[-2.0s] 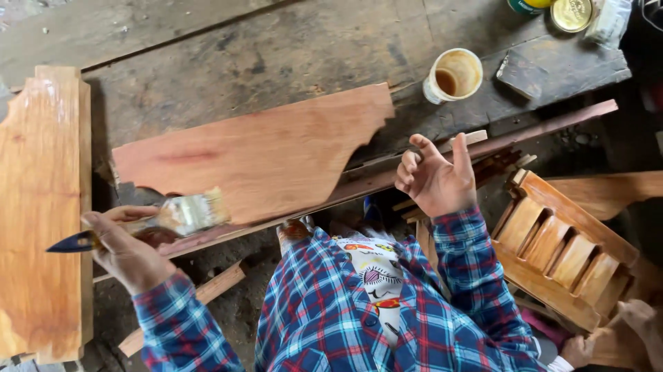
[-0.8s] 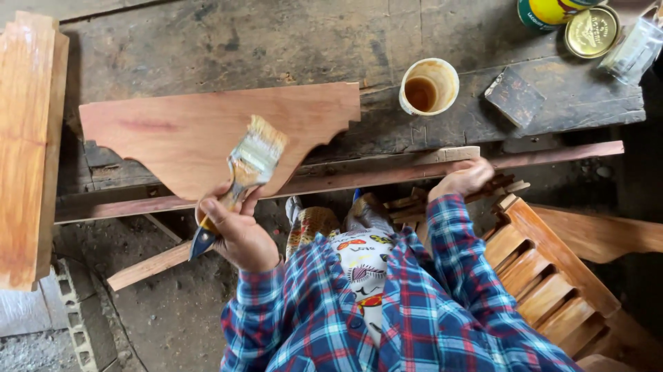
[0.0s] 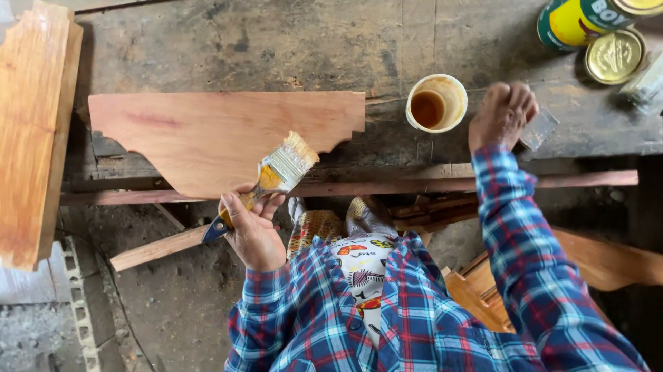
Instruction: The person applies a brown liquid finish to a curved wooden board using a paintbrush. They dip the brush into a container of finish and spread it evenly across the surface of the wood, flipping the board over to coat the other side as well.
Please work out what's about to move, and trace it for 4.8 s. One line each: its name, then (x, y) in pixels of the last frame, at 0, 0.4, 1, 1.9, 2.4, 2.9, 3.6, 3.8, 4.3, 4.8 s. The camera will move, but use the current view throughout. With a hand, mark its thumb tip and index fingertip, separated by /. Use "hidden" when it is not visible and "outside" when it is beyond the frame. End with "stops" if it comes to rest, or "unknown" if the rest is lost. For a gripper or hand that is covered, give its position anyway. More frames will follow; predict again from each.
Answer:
paintbrush with yellow and blue handle: (265, 185) (239, 194) (233, 216) (335, 214) (348, 209) (349, 213) (337, 230) (340, 231) (358, 220) (383, 219)
white plastic cup of wood finish: (436, 103) (436, 103) (421, 113) (372, 200) (374, 201) (374, 203) (379, 193) (377, 196) (372, 202) (405, 207)
left hand: (225, 196)/(242, 194) (199, 213)/(224, 202) (214, 215)/(223, 210) (342, 207)/(337, 209) (357, 205)/(351, 209) (357, 205)/(355, 209) (346, 232)/(342, 230) (351, 228)/(349, 227) (362, 215)/(357, 212) (391, 212)/(391, 215)
right hand: (486, 110)/(492, 99) (452, 153)/(469, 132) (397, 131)/(441, 95) (360, 206)/(383, 178) (365, 206)/(385, 181) (367, 209)/(389, 181) (368, 214)/(394, 170) (366, 215)/(392, 173) (366, 211)/(382, 180) (395, 223)/(427, 186)

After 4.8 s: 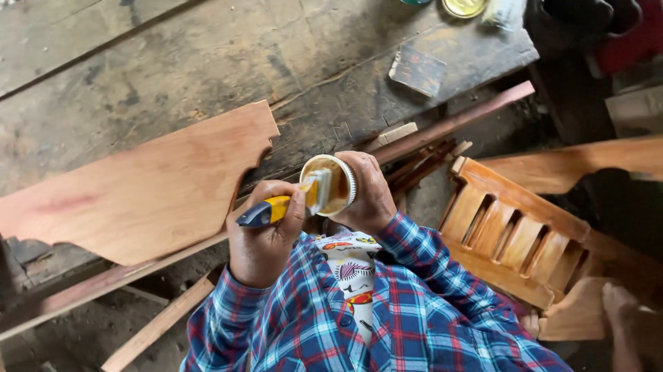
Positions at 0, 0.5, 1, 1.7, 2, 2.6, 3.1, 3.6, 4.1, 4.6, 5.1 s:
paintbrush with yellow and blue handle: (293, 200) (297, 203) (286, 204) (290, 188) (260, 190) (237, 210) (188, 269) (194, 230) (192, 185) (208, 144) (209, 144)
white plastic cup of wood finish: (328, 185) (330, 195) (334, 199) (319, 191) (313, 178) (303, 169) (254, 185) (276, 163) (345, 82) (349, 81) (351, 84)
left hand: (298, 191)/(300, 194) (304, 194)/(302, 196) (290, 195)/(287, 199) (299, 186)/(293, 192) (268, 182)/(266, 185) (243, 207)/(238, 207) (204, 268)/(193, 266) (165, 242)/(174, 238) (174, 182)/(177, 188) (199, 135)/(197, 139) (200, 136)/(200, 140)
right hand: (329, 203)/(337, 158) (326, 213)/(344, 171) (325, 212)/(348, 177) (319, 209)/(329, 166) (314, 195)/(320, 154) (297, 200)/(303, 147) (257, 214)/(243, 166) (278, 192)/(273, 142) (325, 109)/(353, 65) (323, 106)/(356, 65) (344, 120)/(388, 71)

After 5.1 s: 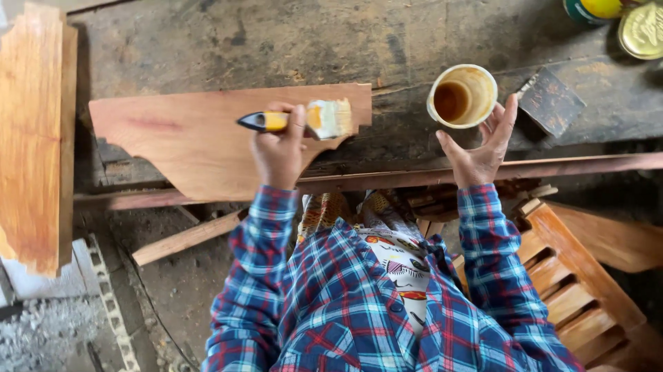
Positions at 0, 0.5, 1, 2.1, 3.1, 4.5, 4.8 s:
paintbrush with yellow and blue handle: (300, 121) (195, 153) (276, 133) (243, 131) (200, 119) (289, 143) (183, 169)
left hand: (296, 110)/(293, 114) (195, 145)/(184, 143) (273, 121)/(269, 125) (238, 120)/(232, 121) (200, 107)/(192, 108) (280, 134)/(279, 136) (181, 162)/(175, 164)
right hand: (438, 133)/(515, 101) (437, 204)/(473, 197) (396, 237)/(416, 228) (412, 207)/(424, 192) (427, 211)/(436, 196) (389, 217)/(396, 203) (390, 211)/(396, 196)

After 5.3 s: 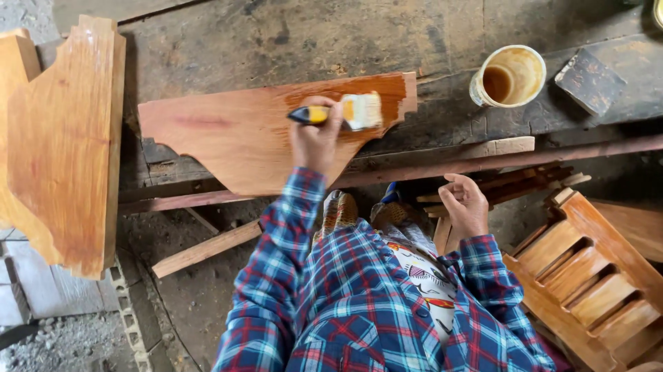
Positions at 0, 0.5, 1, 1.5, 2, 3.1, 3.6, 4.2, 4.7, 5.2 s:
paintbrush with yellow and blue handle: (338, 113) (268, 102) (252, 101) (297, 102) (195, 110) (310, 130) (191, 143) (365, 130) (245, 204) (368, 135)
left hand: (333, 107)/(331, 109) (264, 96)/(259, 97) (259, 95)/(253, 97) (296, 92)/(292, 94) (200, 99)/(204, 108) (307, 124)/(300, 116) (199, 134)/(198, 142) (375, 126)/(369, 126) (251, 197)/(249, 197) (370, 130)/(367, 131)
right hand: (443, 191)/(448, 177) (442, 168)/(448, 148) (422, 161)/(428, 140) (414, 145)/(428, 121) (412, 140)/(423, 122) (419, 140)/(425, 121) stops

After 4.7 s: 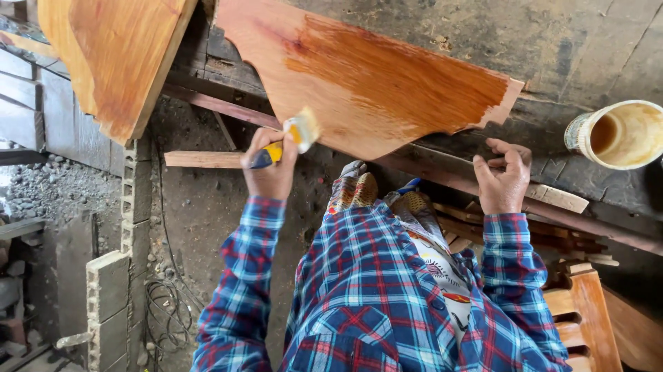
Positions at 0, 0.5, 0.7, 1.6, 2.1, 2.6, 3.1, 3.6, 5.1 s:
paintbrush with yellow and blue handle: (286, 143) (441, 131) (351, 136) (378, 49) (334, 39) (288, 92) (252, 112) (403, 158) (303, 58)
left hand: (295, 138)/(293, 137) (446, 127)/(442, 126) (352, 133)/(352, 132) (381, 39)/(374, 43) (328, 22)/(321, 22) (288, 86)/(283, 83) (254, 97)/(245, 83) (408, 157)/(400, 159) (308, 44)/(306, 44)

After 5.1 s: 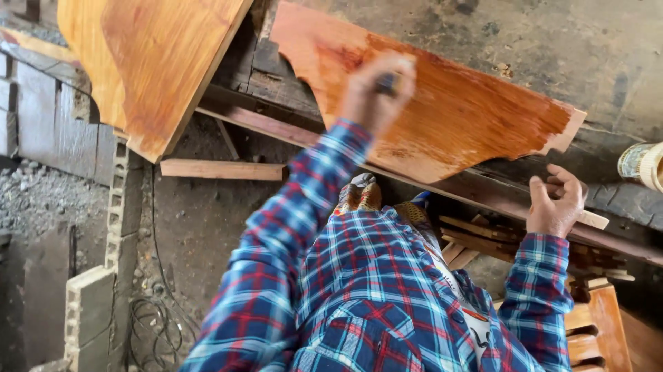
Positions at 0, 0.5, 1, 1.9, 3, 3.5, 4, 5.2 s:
paintbrush with yellow and blue handle: (393, 79) (290, 14) (461, 100) (364, 98) (392, 165) (422, 163) (266, 107) (297, 106)
left hand: (400, 65)/(400, 65) (297, 0)/(293, 6) (465, 105)/(461, 98) (373, 99)/(375, 89) (406, 147)/(400, 146) (428, 156)/(419, 157) (274, 93)/(267, 106) (309, 100)/(301, 102)
right hand: (538, 177)/(548, 169) (517, 210)/(520, 203) (496, 219)/(501, 213) (476, 225)/(487, 219) (493, 269)/(502, 263) (495, 290)/(504, 285) (452, 257)/(457, 251) (422, 249)/(430, 245)

